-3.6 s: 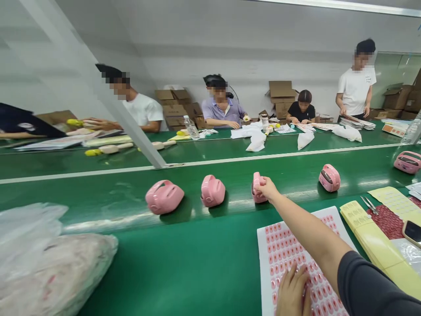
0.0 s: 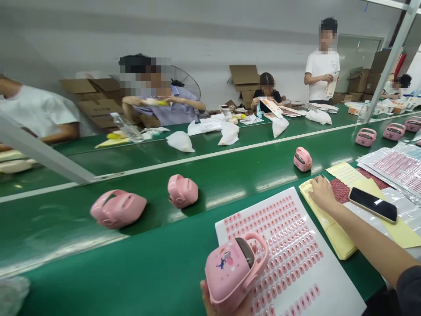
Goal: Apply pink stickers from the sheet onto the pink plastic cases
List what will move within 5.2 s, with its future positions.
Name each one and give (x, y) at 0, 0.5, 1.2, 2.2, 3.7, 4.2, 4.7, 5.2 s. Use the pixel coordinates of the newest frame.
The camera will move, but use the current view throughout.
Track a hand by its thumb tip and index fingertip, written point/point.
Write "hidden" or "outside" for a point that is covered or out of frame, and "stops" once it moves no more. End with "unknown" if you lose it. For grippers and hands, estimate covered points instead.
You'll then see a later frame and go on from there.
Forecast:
pink plastic case with handle: (234, 270) (208, 286) (218, 286) (220, 292) (268, 289) (279, 289) (256, 230) (271, 168)
left hand: (204, 283)/(222, 252) (191, 295)/(207, 261) (196, 295)/(218, 260) (203, 297)/(216, 270) (277, 301)/(252, 270) (287, 312)/(258, 278) unknown
right hand: (308, 193)/(305, 189) (235, 218)/(234, 220) (237, 262)/(240, 272) (242, 223)/(239, 213) (263, 271)/(268, 271) (267, 254)/(262, 236) (271, 205)/(274, 205) (277, 166)/(280, 161)

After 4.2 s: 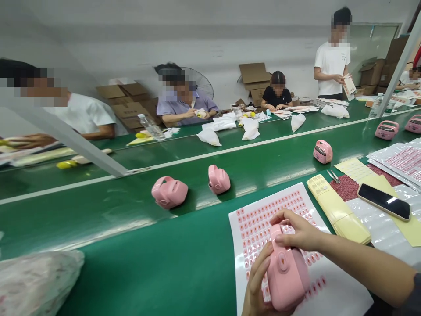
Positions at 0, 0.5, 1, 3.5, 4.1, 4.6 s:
pink plastic case with handle: (285, 270) (266, 219) (281, 163) (299, 159) stops
pink plastic case with handle: (219, 180) (219, 180) (219, 180) (260, 244) (268, 246) (271, 246)
right hand: (274, 241)/(270, 225) (279, 198)/(282, 198) (285, 161)/(288, 156) (327, 184)/(324, 186) (324, 186)/(324, 188) (323, 185)/(324, 188)

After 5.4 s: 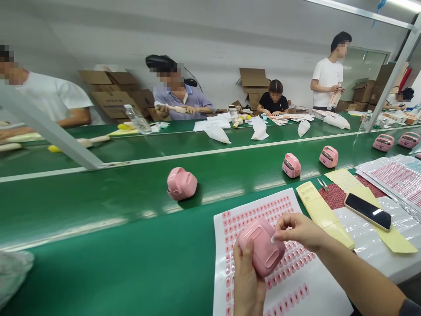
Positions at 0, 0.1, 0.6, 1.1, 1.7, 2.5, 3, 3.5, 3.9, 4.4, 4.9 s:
pink plastic case with handle: (261, 247) (262, 246) (261, 247) (259, 244) (245, 248) (195, 261) (211, 258) (213, 259) (214, 263) (224, 259) (195, 283)
left hand: (249, 234)/(246, 229) (250, 235)/(246, 229) (249, 235)/(243, 228) (250, 235)/(244, 227) (222, 250)/(226, 234) (160, 283)/(194, 241) (184, 273)/(212, 241) (188, 273)/(214, 242) (195, 273)/(226, 240) (206, 268)/(228, 238) (157, 313)/(181, 271)
right hand: (271, 239)/(279, 237) (265, 245)/(274, 242) (266, 244)/(272, 242) (269, 246)/(267, 248) (309, 196)/(308, 195) (228, 214)/(227, 217) (219, 247)/(222, 252) (222, 246)/(224, 252) (224, 255)/(223, 254) (236, 236)/(237, 219) (222, 231)/(221, 215)

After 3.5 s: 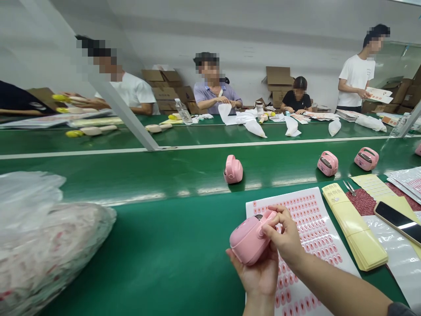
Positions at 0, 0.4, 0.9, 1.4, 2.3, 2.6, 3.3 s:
pink plastic case with handle: (253, 238) (254, 242) (262, 240) (236, 256) (292, 260) (296, 262) (296, 265)
left hand: (232, 246)/(250, 224) (237, 247)/(259, 224) (247, 245)/(262, 222) (211, 273)/(225, 243) (295, 274)/(274, 242) (297, 281)/(280, 243) (298, 280)/(280, 240)
right hand: (262, 229)/(265, 234) (265, 237)/(264, 235) (274, 222)/(274, 206) (256, 216)/(254, 201) (289, 253)/(293, 253) (292, 255)/(296, 255) (296, 261)/(288, 251)

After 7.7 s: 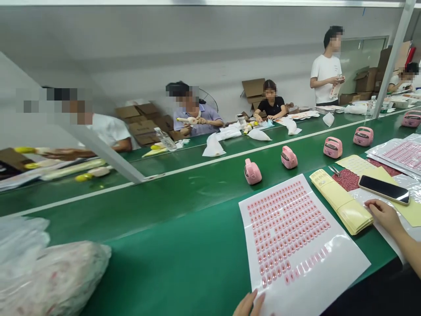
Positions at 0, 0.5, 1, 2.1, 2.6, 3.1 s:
sheet of pink stickers: (295, 241) (295, 241) (295, 241) (286, 239) (280, 244) (288, 248)
right hand: (370, 205)/(365, 205) (368, 206)/(364, 206) (369, 207)/(365, 207) (259, 221)/(249, 190) (254, 228)/(246, 204) (256, 230)/(261, 210)

